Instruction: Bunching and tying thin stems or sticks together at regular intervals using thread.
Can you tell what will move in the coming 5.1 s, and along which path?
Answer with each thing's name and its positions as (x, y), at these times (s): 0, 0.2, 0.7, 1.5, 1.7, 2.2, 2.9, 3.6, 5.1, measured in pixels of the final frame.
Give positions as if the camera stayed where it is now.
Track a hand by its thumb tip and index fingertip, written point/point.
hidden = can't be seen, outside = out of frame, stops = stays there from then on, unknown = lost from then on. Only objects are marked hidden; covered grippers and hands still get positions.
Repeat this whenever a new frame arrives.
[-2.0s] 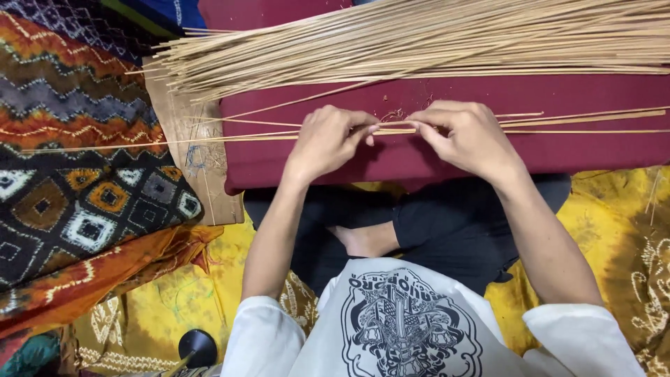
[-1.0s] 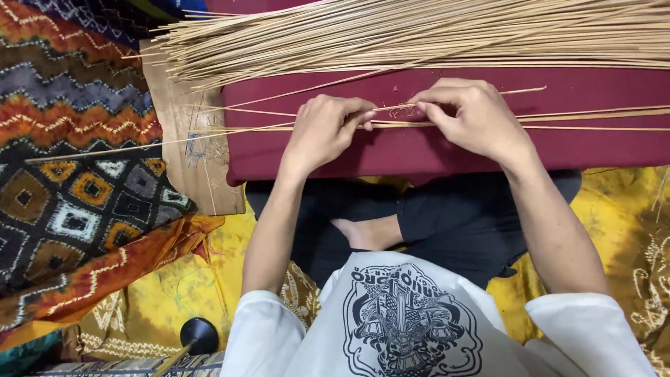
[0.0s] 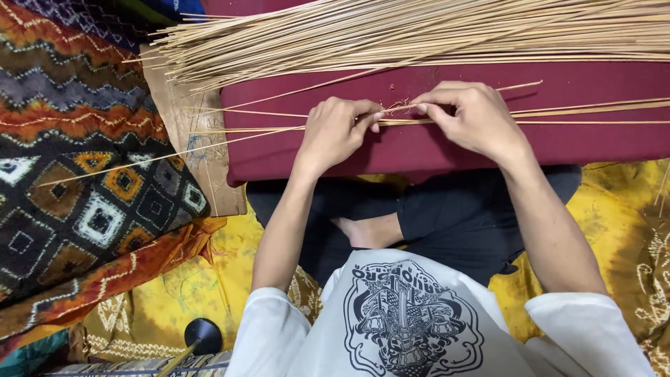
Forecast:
single thin tan stick: (290, 129) (299, 127) (293, 124) (295, 126) (293, 127) (294, 124) (295, 126) (293, 123) (351, 119)
left hand: (373, 118)/(385, 117) (374, 116)/(385, 116) (377, 117)/(383, 111) (387, 114)/(399, 111) (382, 116)/(395, 111) (386, 115)/(395, 112) (385, 116)/(395, 114) (385, 112)/(390, 116) (383, 116)/(389, 111)
right hand: (427, 110)/(415, 108) (424, 110)/(413, 108) (425, 105)/(414, 104) (423, 104)/(421, 100) (421, 105)/(419, 101) (419, 101)/(419, 101) (420, 101)/(420, 102) (417, 99)/(415, 100) (422, 110)/(414, 101)

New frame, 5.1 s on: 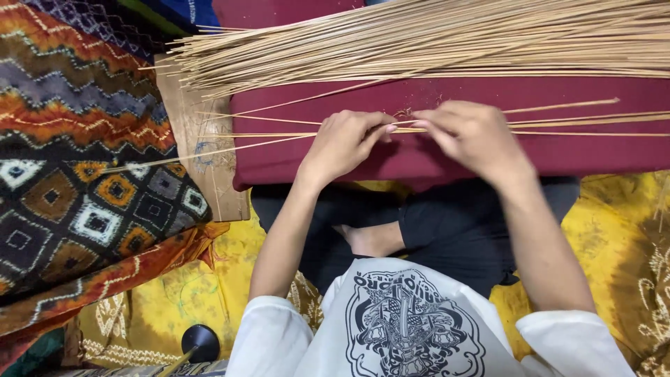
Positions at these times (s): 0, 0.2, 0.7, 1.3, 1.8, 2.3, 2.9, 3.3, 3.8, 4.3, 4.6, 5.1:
single thin tan stick: (358, 130) (399, 120) (409, 122) (438, 123) (478, 128) (478, 115) (457, 128) (366, 124) (296, 123) (317, 127) (288, 125) (313, 126)
left hand: (389, 127)/(395, 123) (373, 124)/(375, 121) (374, 130)/(381, 124) (379, 126)/(379, 119) (388, 129)/(399, 118) (297, 136)/(299, 128) (367, 124)/(372, 117) (345, 126)/(350, 119) (338, 116)/(341, 106) (354, 122)/(356, 107) (355, 117)/(356, 108) (369, 123)/(367, 111)
right hand: (427, 123)/(419, 114) (439, 121)/(437, 118) (429, 121)/(428, 116) (438, 125)/(444, 120) (417, 131)/(419, 125) (469, 118)/(471, 113) (427, 132)/(416, 130) (435, 123)/(428, 121) (455, 115)/(454, 109) (463, 112)/(458, 103) (444, 120)/(434, 116) (426, 125)/(420, 121)

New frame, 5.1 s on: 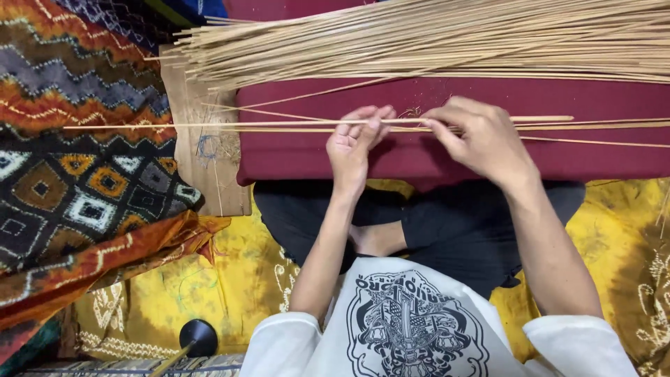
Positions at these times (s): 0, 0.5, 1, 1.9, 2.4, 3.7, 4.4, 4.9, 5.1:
single thin tan stick: (318, 123) (301, 125) (313, 108) (337, 131) (303, 136) (285, 131) (278, 137) (272, 139) (267, 135)
left hand: (375, 121)/(373, 109) (382, 122)/(380, 111) (400, 132)/(402, 123) (369, 141)/(370, 135) (403, 130)/(407, 117) (380, 122)/(378, 104) (411, 126)/(414, 116) (399, 121)/(402, 112) (398, 120)/(401, 110)
right hand: (432, 125)/(426, 120) (424, 129)/(416, 123) (449, 118)/(441, 111) (460, 136)/(460, 132) (436, 137)/(426, 127) (471, 124)/(464, 112) (449, 133)/(435, 129) (449, 129)/(434, 121) (444, 129)/(430, 124)

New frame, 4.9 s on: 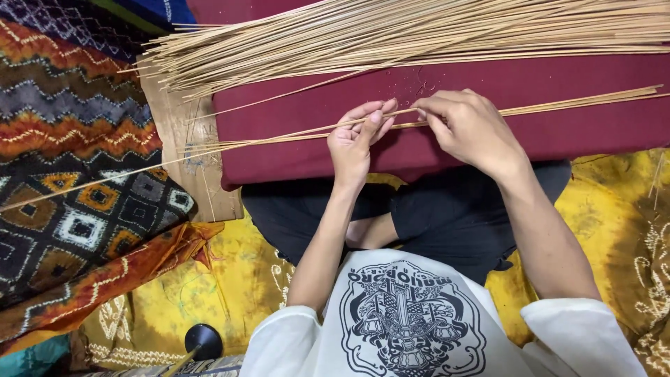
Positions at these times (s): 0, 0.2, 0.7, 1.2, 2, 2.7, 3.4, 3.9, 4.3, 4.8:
single thin tan stick: (251, 143) (246, 140) (255, 110) (273, 131) (273, 141) (273, 142) (270, 141) (271, 141) (273, 145) (267, 140)
left hand: (378, 113)/(380, 104) (377, 113)/(379, 102) (394, 132)/(399, 114) (369, 124)/(377, 119) (368, 130)/(378, 124) (370, 129)/(370, 133) (373, 126)/(369, 127) (365, 129)/(371, 127) stops
right hand: (430, 117)/(413, 111) (424, 117)/(410, 114) (443, 110)/(429, 109) (439, 118)/(427, 120) (426, 112)/(420, 113) (417, 114)/(413, 115) (414, 115)/(410, 113) (417, 115)/(411, 113) (415, 111)/(410, 111) (414, 109)/(410, 107)

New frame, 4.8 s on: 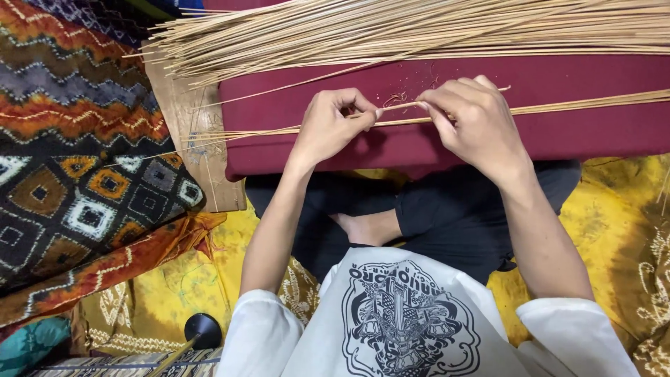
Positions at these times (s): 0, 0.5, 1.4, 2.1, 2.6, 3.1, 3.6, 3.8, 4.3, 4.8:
left hand: (374, 122)/(379, 119) (384, 119)/(376, 119) (382, 120)/(377, 122) (384, 113)/(392, 114) (383, 112)/(392, 113) (390, 112)/(389, 117) (380, 116)/(392, 110) (380, 116)/(390, 111) (385, 113)/(388, 113) (375, 113)/(394, 94)

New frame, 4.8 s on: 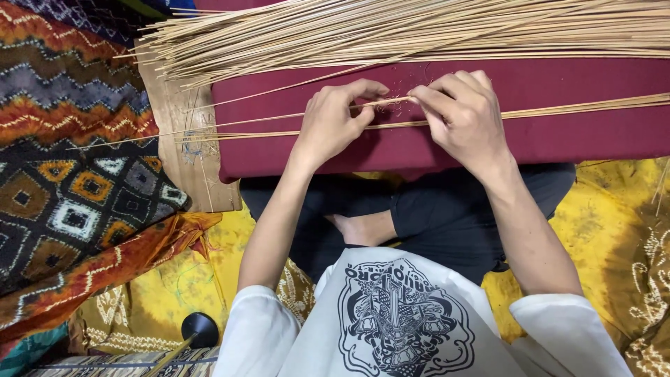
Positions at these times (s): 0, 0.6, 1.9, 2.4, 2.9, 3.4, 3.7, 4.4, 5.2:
left hand: (367, 113)/(386, 94) (379, 108)/(381, 99) (378, 111)/(385, 108) (382, 116)/(385, 113) (379, 110)/(387, 106) (385, 112)/(385, 110) (376, 108)/(384, 109) (379, 108)/(389, 105) (380, 110)/(390, 106)

